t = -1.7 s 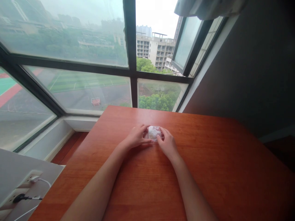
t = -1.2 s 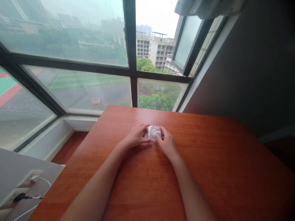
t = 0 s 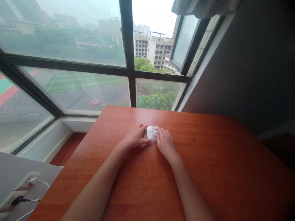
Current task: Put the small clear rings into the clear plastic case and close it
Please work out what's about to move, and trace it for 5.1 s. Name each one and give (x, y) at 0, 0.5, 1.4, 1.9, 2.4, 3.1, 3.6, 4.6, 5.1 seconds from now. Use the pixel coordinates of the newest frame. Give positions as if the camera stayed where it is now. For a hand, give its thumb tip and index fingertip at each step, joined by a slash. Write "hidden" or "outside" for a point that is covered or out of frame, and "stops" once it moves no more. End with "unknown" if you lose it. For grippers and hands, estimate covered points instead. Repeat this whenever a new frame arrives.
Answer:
small clear plastic case: (153, 133) (155, 131) (183, 127) stops
left hand: (152, 142)/(150, 129) (148, 137)/(152, 124) (148, 136)/(152, 133) (155, 143)/(160, 132) (153, 141)/(160, 138) stops
right hand: (158, 135)/(156, 128) (153, 137)/(158, 131) (181, 131)/(185, 129) (153, 135)/(152, 144) stops

